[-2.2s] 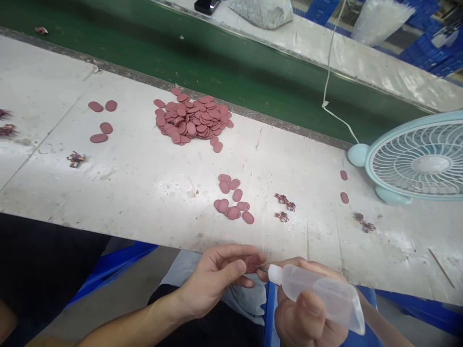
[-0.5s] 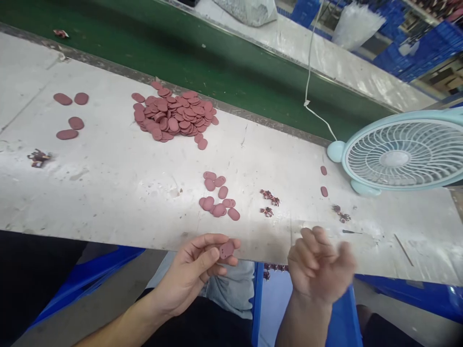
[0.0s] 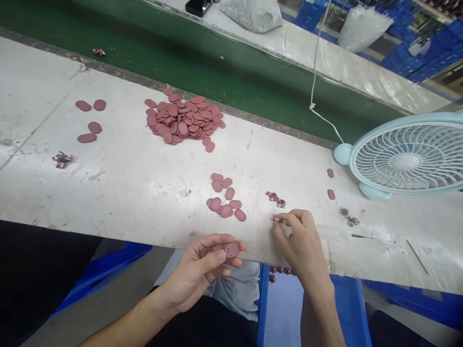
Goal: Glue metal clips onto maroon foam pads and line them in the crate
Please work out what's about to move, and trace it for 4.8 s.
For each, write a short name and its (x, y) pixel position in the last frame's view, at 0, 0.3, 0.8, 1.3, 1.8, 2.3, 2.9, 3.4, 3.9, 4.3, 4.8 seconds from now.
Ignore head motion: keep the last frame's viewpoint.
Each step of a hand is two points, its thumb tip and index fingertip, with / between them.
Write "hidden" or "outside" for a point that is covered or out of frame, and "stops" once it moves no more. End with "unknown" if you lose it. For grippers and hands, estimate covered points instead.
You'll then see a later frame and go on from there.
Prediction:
maroon oval foam pad: (231, 251) (241, 257) (244, 261) (243, 259) (246, 259) (251, 264) (251, 267) (249, 264) (247, 261) (245, 258) (245, 258)
small metal clip: (277, 220) (260, 260) (253, 259) (252, 254) (254, 255) (260, 259) (260, 262) (258, 259) (255, 257) (254, 252) (254, 252)
left hand: (227, 251)/(234, 240) (239, 262)/(244, 247) (243, 269)/(240, 271) (241, 264)/(239, 272) (243, 264)/(243, 271) (246, 270)/(246, 276) (246, 273)/(245, 275) (247, 271)/(246, 273) (244, 267)/(243, 271) (242, 265)/(243, 266) (242, 266)/(243, 265)
right hand: (277, 222)/(274, 217) (261, 271)/(261, 258) (249, 270)/(247, 262) (250, 264)/(248, 259) (251, 261)/(250, 260) (259, 265)/(256, 262) (260, 266)/(259, 263) (257, 262)/(256, 262) (253, 264)/(251, 260) (252, 257)/(251, 256) (252, 259)/(252, 256)

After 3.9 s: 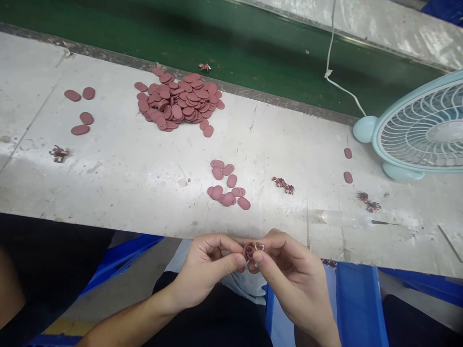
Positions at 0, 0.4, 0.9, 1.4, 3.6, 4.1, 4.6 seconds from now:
maroon oval foam pad: (250, 252) (247, 248) (247, 248) (246, 247) (297, 280) (282, 269) hidden
small metal clip: (256, 249) (255, 244) (255, 244) (254, 243) (298, 278) (284, 267) hidden
right hand: (256, 255)/(254, 251) (255, 247)/(253, 247) (255, 250)/(254, 246) (254, 250)/(253, 245) (289, 268)/(292, 267) (279, 266)/(281, 266) (327, 274)/(312, 275)

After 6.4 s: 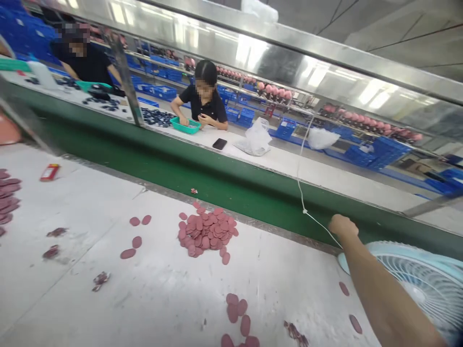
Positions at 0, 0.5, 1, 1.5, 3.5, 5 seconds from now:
small metal clip: (194, 191) (203, 193) (218, 198) (281, 307) (284, 310) (284, 310)

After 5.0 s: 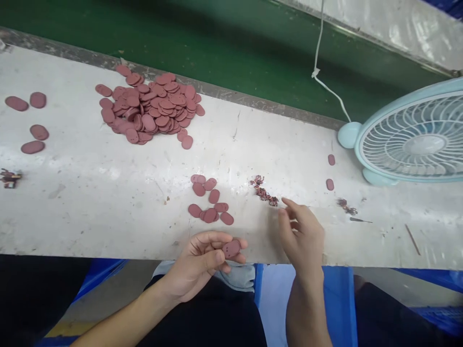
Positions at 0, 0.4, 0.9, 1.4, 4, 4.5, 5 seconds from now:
maroon oval foam pad: (231, 249) (228, 254) (239, 262) (238, 256) (267, 275) (280, 278) hidden
small metal clip: (273, 200) (279, 217) (249, 262) (244, 254) (268, 271) (279, 274) hidden
left hand: (226, 253)/(231, 240) (223, 260)/(230, 245) (234, 276)/(233, 260) (236, 268)/(232, 267) unknown
right hand: (285, 212)/(283, 201) (277, 219)/(280, 218) (245, 275)/(246, 264) (243, 268)/(243, 261) (266, 271)/(267, 268) (276, 274)/(275, 273) unknown

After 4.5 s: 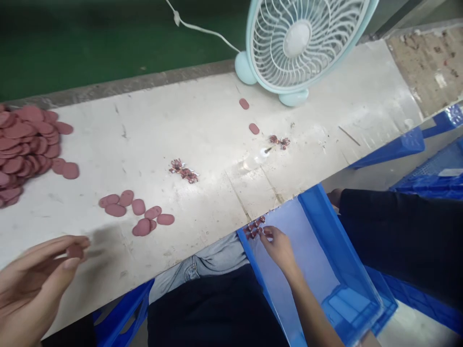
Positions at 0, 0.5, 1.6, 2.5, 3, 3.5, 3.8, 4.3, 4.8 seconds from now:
clear plastic glue bottle: (251, 162) (251, 162) (243, 167) (211, 240) (207, 247) (190, 257) (177, 261) (230, 187) (231, 168)
maroon oval foam pad: hidden hidden (71, 274) (141, 259) (141, 259) (135, 262) (135, 263) (133, 263) (130, 262)

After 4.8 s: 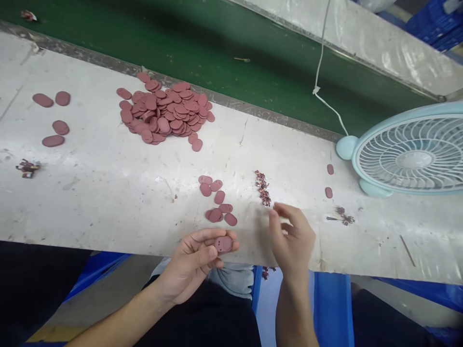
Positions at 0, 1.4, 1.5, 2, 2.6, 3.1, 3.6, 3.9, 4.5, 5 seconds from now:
small metal clip: (265, 199) (241, 251) (242, 250) (241, 245) (240, 245) (266, 252) (308, 291) (287, 287) (274, 277) (276, 276)
maroon oval foam pad: (224, 245) (232, 252) (233, 253) (233, 251) (233, 250) (261, 256) (302, 287) (287, 285) (275, 282) (277, 280)
maroon oval foam pad: hidden hidden hidden hidden hidden hidden (218, 212) (222, 226) (222, 230) (224, 231)
left hand: (218, 246)/(223, 233) (230, 263)/(227, 261) (231, 264)/(230, 262) (230, 261)/(229, 258) (230, 260)/(230, 259) (224, 257)/(227, 245) (209, 226)/(225, 221) (215, 229)/(236, 224) (217, 233)/(232, 232) (221, 238)/(233, 232)
right hand: (277, 215)/(276, 208) (239, 258)/(236, 251) (239, 260)/(236, 253) (238, 253)/(237, 249) (238, 253)/(238, 247) (268, 258)/(265, 249) (312, 295)/(308, 287) (292, 288)/(288, 286) (272, 277)/(275, 272) (273, 271)/(277, 271)

